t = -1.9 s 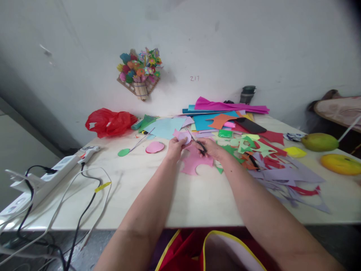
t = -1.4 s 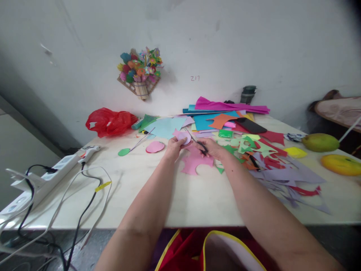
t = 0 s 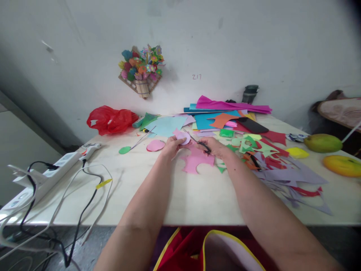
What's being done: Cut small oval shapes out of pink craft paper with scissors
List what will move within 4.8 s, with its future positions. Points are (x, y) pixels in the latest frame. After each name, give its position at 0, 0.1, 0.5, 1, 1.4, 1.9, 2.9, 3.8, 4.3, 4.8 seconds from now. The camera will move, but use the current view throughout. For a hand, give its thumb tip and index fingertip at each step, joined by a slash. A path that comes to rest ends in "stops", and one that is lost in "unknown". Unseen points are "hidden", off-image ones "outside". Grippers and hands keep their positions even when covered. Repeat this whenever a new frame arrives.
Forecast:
left hand: (187, 139)/(187, 138) (187, 139)/(187, 138) (187, 140)/(188, 139) (188, 140)/(189, 140) (189, 141)/(189, 141) (188, 142)/(189, 141) (188, 142)/(189, 144) stops

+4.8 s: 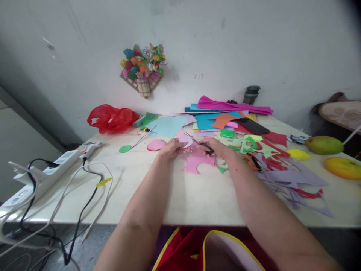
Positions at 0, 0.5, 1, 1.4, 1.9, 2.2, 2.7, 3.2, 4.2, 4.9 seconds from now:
black-handled scissors: (201, 145) (201, 144) (201, 144) (203, 145) (205, 141) (205, 135) (203, 136) hidden hidden (201, 140)
small pink paper piece with lilac oval template: (185, 140) (185, 140) (185, 140) (185, 141) (187, 142) (191, 143) (193, 145) (193, 140) (191, 137) (185, 135)
left hand: (189, 143)/(189, 145) (189, 144)/(189, 145) (189, 144)/(189, 146) (189, 144)/(190, 147) (192, 145)/(191, 148) (195, 147)/(194, 149) (198, 150)/(196, 150) (196, 142)/(195, 141) (193, 138)/(191, 137) (186, 137)/(188, 135)
right hand: (195, 147)/(202, 149) (196, 147)/(203, 149) (197, 147)/(203, 149) (199, 147)/(203, 149) (202, 145)/(205, 146) (200, 145)/(202, 138) (199, 143)/(199, 136) unknown

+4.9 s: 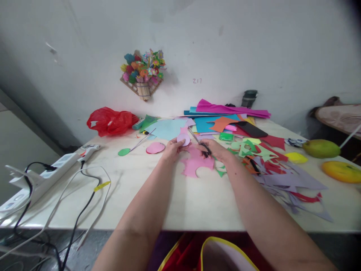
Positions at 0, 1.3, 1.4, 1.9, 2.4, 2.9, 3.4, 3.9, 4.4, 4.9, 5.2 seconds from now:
left hand: (185, 140)/(187, 138) (190, 145)/(191, 142) (190, 145)/(191, 142) (189, 144)/(191, 142) (189, 144)/(191, 141) (189, 144)/(191, 141) (188, 144)/(190, 141) (187, 145)/(190, 142) (187, 146)/(190, 144) stops

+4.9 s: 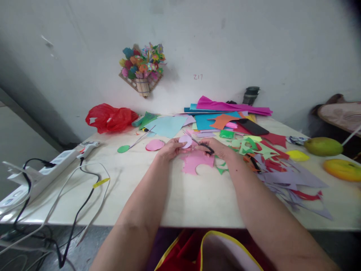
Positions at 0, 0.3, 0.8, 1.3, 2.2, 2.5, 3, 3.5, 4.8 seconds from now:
black-handled scissors: (201, 145) (201, 145) (201, 145) (201, 145) (203, 137) (203, 139) (202, 137) (203, 134) (203, 145)
small pink paper piece with lilac oval template: (186, 141) (186, 142) (186, 143) (186, 143) (189, 145) (193, 148) (192, 145) (193, 139) (179, 137)
left hand: (187, 144)/(190, 141) (187, 144)/(191, 142) (187, 145)/(191, 143) (187, 146)/(191, 143) (192, 147)/(195, 146) (196, 151)/(199, 151) (196, 148)/(197, 147) (197, 140)/(197, 139) (183, 135)/(182, 135)
right hand: (194, 147)/(202, 150) (194, 147)/(201, 150) (195, 147)/(202, 149) (196, 151)/(199, 151) (197, 145)/(200, 138) (196, 146)/(198, 136) (195, 141)/(198, 133) (196, 137)/(201, 131) (197, 149)/(204, 153)

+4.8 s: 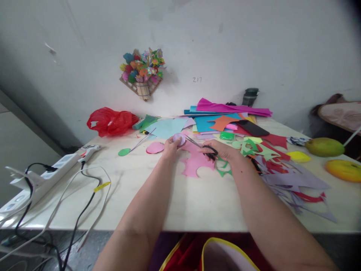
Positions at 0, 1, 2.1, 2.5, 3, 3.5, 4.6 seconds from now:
right hand: (198, 151)/(205, 156) (192, 150)/(199, 153) (192, 147)/(197, 150) (192, 146)/(198, 150) (191, 146)/(198, 150) stops

